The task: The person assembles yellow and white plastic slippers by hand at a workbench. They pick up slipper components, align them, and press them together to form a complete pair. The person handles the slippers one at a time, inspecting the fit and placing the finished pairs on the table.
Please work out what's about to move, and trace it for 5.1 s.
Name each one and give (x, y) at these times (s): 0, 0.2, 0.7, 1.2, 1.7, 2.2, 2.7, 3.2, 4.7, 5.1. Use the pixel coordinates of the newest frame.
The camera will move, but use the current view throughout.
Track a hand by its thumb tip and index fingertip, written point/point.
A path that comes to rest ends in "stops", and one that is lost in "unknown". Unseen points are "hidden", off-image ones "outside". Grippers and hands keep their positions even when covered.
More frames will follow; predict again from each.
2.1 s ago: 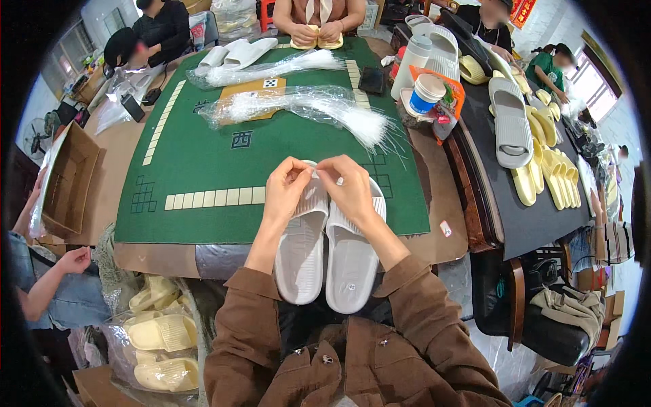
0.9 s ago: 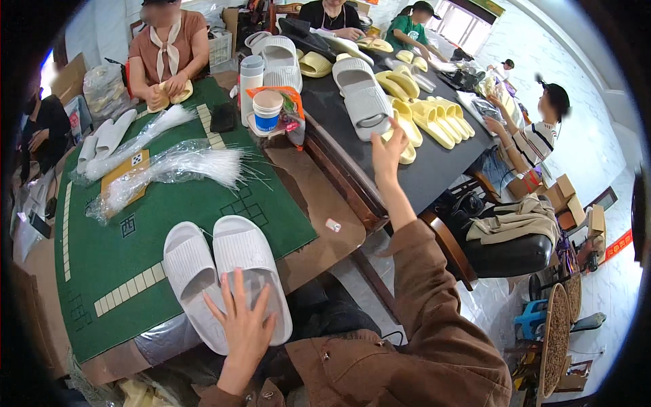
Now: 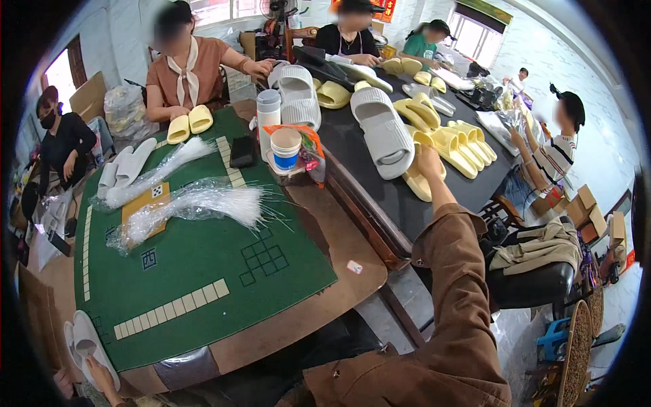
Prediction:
white slipper: (75, 348) (68, 352) (73, 371) hidden hidden hidden hidden hidden hidden hidden
white slipper: (92, 346) (87, 352) (75, 354) hidden hidden hidden hidden hidden hidden hidden
yellow slipper: (419, 177) (427, 192) (319, 325) (226, 325) (201, 338) (217, 336) (209, 344) (83, 348) (79, 362) (79, 362)
yellow slipper: (427, 153) (428, 163) (285, 268) (250, 288) (244, 323) (254, 317) (242, 328) (98, 333) (90, 357) (90, 357)
white slipper: (389, 146) (389, 146) (389, 146) (389, 146) (389, 146) (386, 150) (304, 309) (270, 334) (213, 340) (224, 327)
white slipper: (374, 112) (374, 112) (374, 112) (374, 112) (374, 112) (379, 116) (273, 262) (259, 279) (243, 315) (253, 303)
left hand: (94, 364)/(87, 356) (90, 370)/(82, 359) (154, 352)/(146, 333) (278, 345)/(255, 319) (259, 338)/(236, 315) (276, 334)/(250, 317) (272, 332)/(240, 313) (100, 342)/(91, 332) (211, 343)/(216, 334) (230, 324)/(230, 320)
right hand: (420, 152)/(420, 147) (434, 173)/(435, 170) (330, 303)/(322, 289) (274, 266)/(266, 243) (279, 290)/(256, 273) (369, 151)/(399, 130) (296, 325)/(310, 279) (288, 323)/(289, 299) (256, 287)/(236, 263) (286, 221)/(292, 216)

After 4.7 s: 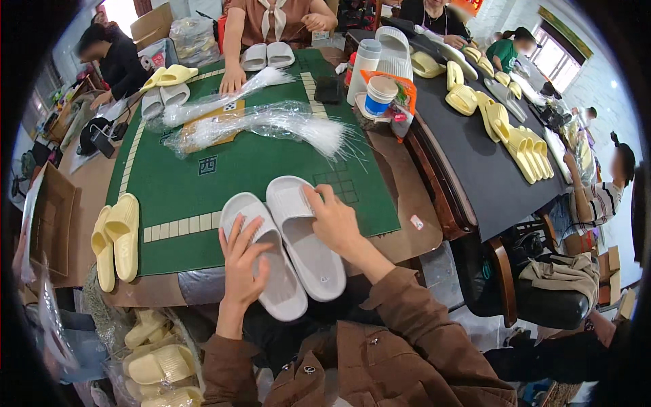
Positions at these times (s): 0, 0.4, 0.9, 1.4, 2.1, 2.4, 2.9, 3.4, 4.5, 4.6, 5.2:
white slipper: (263, 256) (281, 246) (280, 247) (270, 245) (270, 245) (276, 245) (273, 254) (274, 254) (272, 255) (272, 255) (276, 243)
white slipper: (305, 238) (321, 227) (321, 227) (321, 227) (321, 227) (323, 226) (322, 239) (319, 237) (318, 229) (318, 228) (326, 241)
thin clear plastic tie: hidden hidden hidden (360, 309) hidden hidden hidden hidden hidden hidden (315, 166)
left hand: (258, 260)/(267, 253) (286, 245)/(287, 241) (287, 247)/(291, 240) (340, 293)/(347, 280) (294, 267)/(290, 256) (316, 247)/(281, 219) (311, 238)/(296, 240) (310, 234)/(297, 238) (318, 244)/(292, 249) (319, 242)/(293, 246) (310, 223)/(297, 229)
right hand: (321, 217)/(310, 187) (366, 164)/(373, 162) (450, 196)/(444, 204) (424, 343)/(425, 339) (325, 235)/(324, 221) (296, 213)/(307, 217) (290, 221)/(299, 231) (333, 235)/(326, 230) (322, 234)/(316, 221) (322, 234)/(315, 221) (326, 164)/(322, 159)

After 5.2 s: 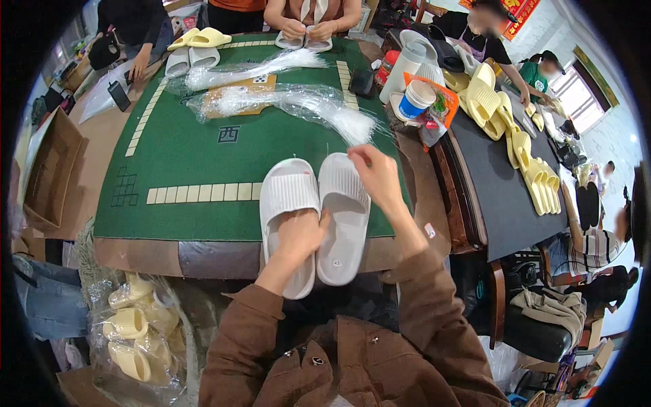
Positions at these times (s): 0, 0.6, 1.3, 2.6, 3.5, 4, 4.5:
white slipper: (290, 226) (296, 240) (294, 245) (294, 245) (294, 245) (292, 232) (115, 204)
white slipper: (343, 218) (343, 218) (343, 218) (343, 218) (343, 218) (358, 228) (143, 190)
thin clear plastic tie: (344, 156) (299, 167) (303, 161) (309, 159) (308, 161) hidden hidden
left hand: (328, 212)/(312, 215) (335, 229)/(315, 233) (304, 175)/(303, 161) (305, 161)/(308, 163) (296, 166)/(298, 161) (351, 275)/(361, 256) (141, 208)/(146, 192)
right hand: (356, 156)/(353, 150) (302, 162)/(305, 161) (314, 161)/(319, 161) (318, 164)/(316, 159) (313, 163)/(312, 156) (500, 167)/(502, 161) (521, 162)/(520, 160)

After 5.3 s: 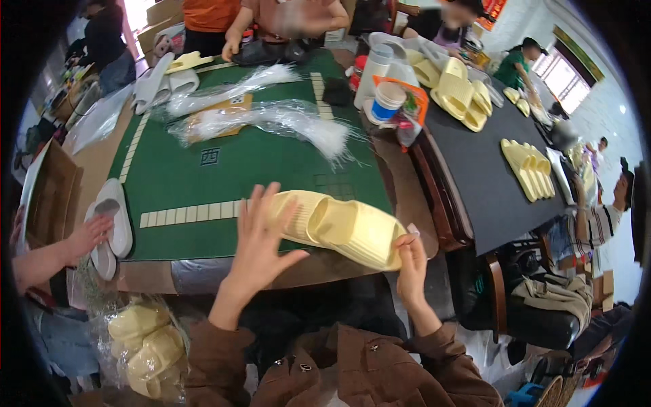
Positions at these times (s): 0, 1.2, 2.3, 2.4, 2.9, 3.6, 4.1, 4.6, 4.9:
yellow slipper: (361, 234) (272, 233) (269, 234) (263, 237) (263, 232) (263, 232) (260, 238) (265, 233) (263, 245)
yellow slipper: (305, 216) (329, 218) (313, 232) (313, 232) (313, 232) (313, 232) (311, 233) (312, 232) (312, 248)
left hand: (299, 251)/(294, 201) (290, 250)/(280, 221) (290, 256)/(274, 215) (288, 257)/(273, 217) (307, 256)/(300, 219) (292, 303)/(295, 298) (285, 243)/(282, 231) (298, 224)/(282, 214) (293, 238)/(284, 236)
right hand: (403, 247)/(398, 245) (310, 175)/(311, 169) (377, 150)/(381, 147) (390, 165)/(392, 160) (474, 263)/(469, 251) (430, 248)/(426, 236) (298, 234)/(304, 213) (291, 208)/(294, 226) (284, 232)/(294, 238)

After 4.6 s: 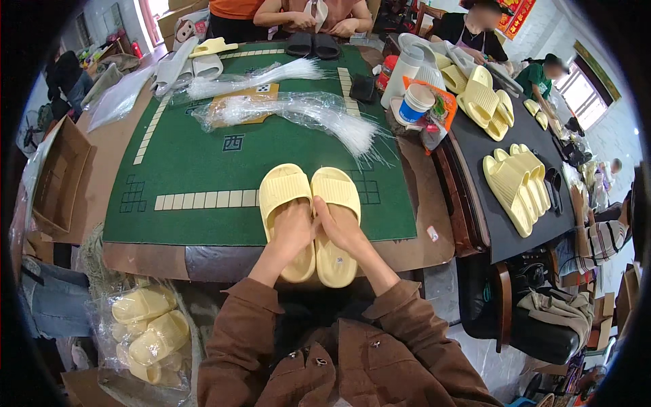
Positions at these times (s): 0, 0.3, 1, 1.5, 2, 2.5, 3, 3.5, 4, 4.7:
yellow slipper: (288, 222) (284, 234) (285, 232) (287, 232) (288, 233) (285, 230) (289, 243) stops
yellow slipper: (336, 226) (334, 241) (334, 243) stops
thin clear plastic tie: hidden hidden hidden (304, 186) (281, 178) (308, 172) (307, 168) (305, 169) (303, 170) (302, 175)
left hand: (321, 216)/(305, 205) (315, 229)/(306, 227) (317, 229)/(305, 222) (320, 227)/(305, 220) (322, 228)/(307, 225) (315, 236)/(307, 220) (304, 172)/(307, 166) (296, 169)/(300, 169) (300, 172)/(301, 172) (297, 175)/(297, 176)
right hand: (317, 199)/(317, 218) (309, 223)/(316, 230) (315, 246)/(322, 232) (313, 182)/(315, 179) (286, 176)/(296, 175) (315, 165)/(316, 164) (313, 170)/(312, 166) (315, 174)/(313, 167) (313, 175)/(311, 170) (308, 175)/(308, 169)

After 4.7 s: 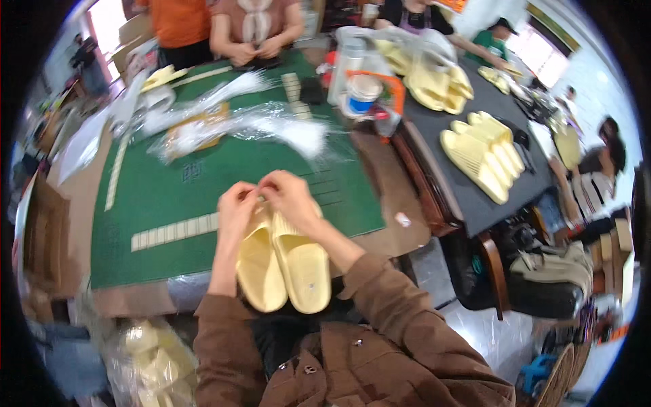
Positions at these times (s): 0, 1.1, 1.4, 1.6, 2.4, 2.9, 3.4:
yellow slipper: (260, 258) (246, 245) (141, 256) (103, 268) (102, 274) stops
yellow slipper: (303, 257) (295, 250) (176, 248) (128, 258) (122, 260) stops
yellow slipper: (474, 165) (430, 191) (322, 240) (284, 235) (248, 251) stops
yellow slipper: (488, 152) (454, 173) (359, 213) (325, 216) (295, 239) stops
left hand: (254, 190)/(255, 191) (294, 266)/(273, 238) (169, 257)/(158, 242) (122, 266)/(113, 253) (292, 243)/(282, 217) (292, 247)/(284, 221) (276, 251)/(278, 222)
right hand: (264, 189)/(263, 183) (452, 180)/(455, 174) (334, 223)/(343, 217) (296, 220)/(307, 214) (311, 172)/(300, 167) (362, 152)/(356, 155) (338, 271)/(316, 265)

